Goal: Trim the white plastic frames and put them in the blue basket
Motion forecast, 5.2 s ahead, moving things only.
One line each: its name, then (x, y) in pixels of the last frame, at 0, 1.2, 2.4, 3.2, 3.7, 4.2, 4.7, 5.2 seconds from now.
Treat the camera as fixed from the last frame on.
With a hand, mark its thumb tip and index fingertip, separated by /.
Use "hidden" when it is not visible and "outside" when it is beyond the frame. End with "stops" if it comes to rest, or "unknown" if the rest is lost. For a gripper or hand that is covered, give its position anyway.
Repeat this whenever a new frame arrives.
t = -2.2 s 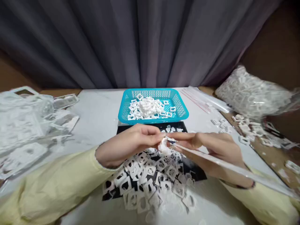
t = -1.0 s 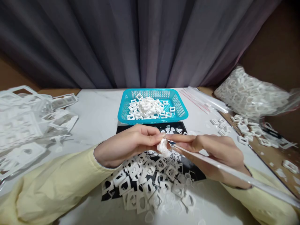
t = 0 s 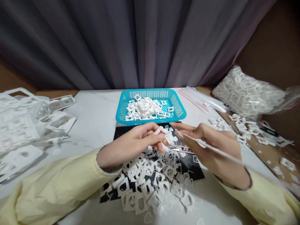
long white craft knife: (220, 152) (229, 172) (236, 167) (203, 160) (196, 158) (196, 152) (223, 181) (220, 181)
pink-handled metal snips: (182, 149) (182, 149) (182, 149) (182, 149) (183, 150) (182, 140) (187, 154) (185, 153)
small white plastic frame: (162, 139) (164, 144) (163, 135) (160, 131) (165, 142) (163, 146) (164, 154) (165, 153)
left hand: (168, 133)/(164, 141) (168, 142)/(168, 139) (162, 132)/(157, 138) (157, 129)/(150, 134) (163, 136)/(153, 145) (163, 138)/(162, 147) (163, 143)/(160, 149) (163, 141)/(160, 148)
right hand: (183, 138)/(191, 147) (181, 148)/(190, 165) (197, 137)/(189, 121) unknown

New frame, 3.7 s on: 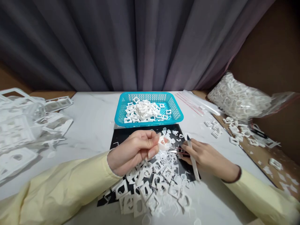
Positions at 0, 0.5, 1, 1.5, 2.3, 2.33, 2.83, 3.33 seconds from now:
long white craft knife: (193, 159) (193, 154) (217, 178) (214, 178) (210, 179) stops
pink-handled metal snips: (180, 152) (180, 142) (185, 154) (183, 153) (180, 152) (180, 152) (180, 152) (182, 151)
small white plastic frame: (164, 143) (163, 147) (164, 155) (165, 153) (165, 154) (165, 154) (166, 155) (165, 145)
left hand: (163, 138)/(153, 147) (163, 139)/(162, 148) (164, 144)/(161, 150) (163, 142)/(161, 149) (163, 144)/(162, 149) (163, 143)/(162, 149) (164, 144)/(163, 148) (162, 140)/(161, 144)
right hand: (183, 155)/(182, 150) (188, 146)/(182, 143) (189, 163)/(188, 144) unknown

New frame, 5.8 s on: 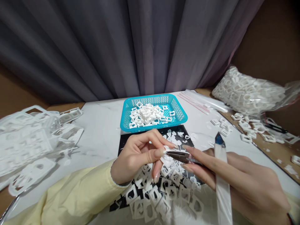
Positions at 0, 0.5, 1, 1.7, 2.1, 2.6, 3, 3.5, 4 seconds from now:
long white craft knife: (223, 182) (223, 183) (220, 182) (220, 181) (221, 182) (226, 179) (225, 179) (226, 167) (254, 161)
pink-handled metal snips: (184, 157) (184, 157) (184, 156) (184, 156) (184, 159) (186, 159) (186, 159) (193, 141) (196, 146)
small white plastic frame: (169, 156) (169, 156) (169, 156) (169, 156) (168, 161) (168, 166) (169, 167) (168, 158) (170, 160)
left hand: (163, 151)/(167, 154) (165, 150)/(168, 155) (165, 150)/(166, 154) (165, 152)/(168, 156) (165, 154)/(166, 159) (166, 155)/(167, 162) (167, 156)/(167, 162) (169, 150)/(168, 158) (169, 154)/(167, 157)
right hand: (199, 167)/(188, 149) (197, 167)/(189, 150) (193, 168)/(187, 150) (195, 169)/(189, 149) (194, 168)/(186, 152) (197, 167)/(190, 152) (198, 168)/(189, 152) (198, 148)/(195, 140) (204, 143)/(193, 136)

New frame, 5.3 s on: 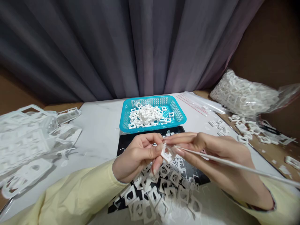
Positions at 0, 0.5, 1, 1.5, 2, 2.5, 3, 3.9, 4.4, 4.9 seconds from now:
long white craft knife: (227, 162) (194, 181) (240, 162) (236, 186) (220, 190) (219, 190) (200, 189) hidden hidden (211, 144)
small white plastic frame: (168, 153) (165, 150) (168, 161) (167, 165) (165, 166) (165, 163) (164, 157) hidden hidden hidden
left hand: (165, 144)/(161, 153) (166, 143)/(160, 151) (165, 153)/(164, 156) (163, 157)/(161, 158) (164, 156)/(159, 158) (164, 155)/(158, 157) (166, 148)/(159, 155) (141, 115)/(138, 113) (144, 162)/(146, 163) (147, 147)/(156, 146)
right hand: (181, 157)/(200, 169) (180, 155)/(172, 161) (195, 144)/(208, 156) (195, 173)/(189, 178) (188, 176)/(189, 189) (188, 176)/(193, 191) (179, 157)/(170, 167) unknown

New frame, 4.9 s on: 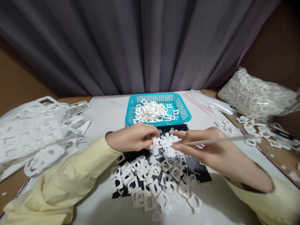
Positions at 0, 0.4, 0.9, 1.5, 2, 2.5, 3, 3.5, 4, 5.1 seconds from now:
long white craft knife: (216, 141) (201, 133) (218, 148) (215, 165) (214, 170) (209, 172) (200, 174) (222, 153) (226, 163) (222, 163)
small white plastic frame: (156, 143) (162, 136) (166, 132) (166, 129) (161, 131) (161, 133) stops
left hand: (151, 140)/(159, 141) (160, 134)/(166, 131) (164, 133)/(162, 131) (167, 129)/(167, 137) (163, 127)/(166, 135) (164, 127)/(164, 139) (164, 128)/(166, 138) (165, 128)/(167, 141) stops
right hand: (175, 154)/(183, 160) (172, 142)/(185, 148) (177, 141)/(183, 148) (179, 144)/(180, 151) (183, 144)/(182, 153) (182, 147)/(180, 154) (181, 146)/(174, 150) (189, 129)/(191, 139) (180, 143)/(189, 154) (179, 143)/(189, 155)

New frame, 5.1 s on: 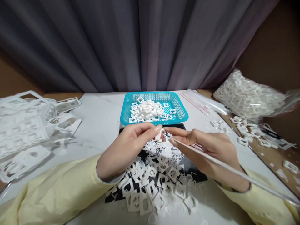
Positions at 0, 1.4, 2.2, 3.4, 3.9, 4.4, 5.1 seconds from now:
long white craft knife: (225, 166) (212, 133) (215, 167) (207, 174) (195, 174) (208, 174) (212, 171)
small white plastic frame: (159, 134) (161, 140) (162, 139) (161, 136) (162, 136) (163, 139) (166, 140)
left hand: (162, 127)/(164, 142) (166, 125)/(166, 147) (165, 136)/(163, 137) (166, 140)/(163, 141) stops
right hand: (179, 144)/(189, 157) (174, 139)/(193, 147) (176, 148)/(176, 155) (175, 148)/(169, 147) (173, 150)/(171, 152) (178, 150)/(184, 159) (178, 146)/(175, 144)

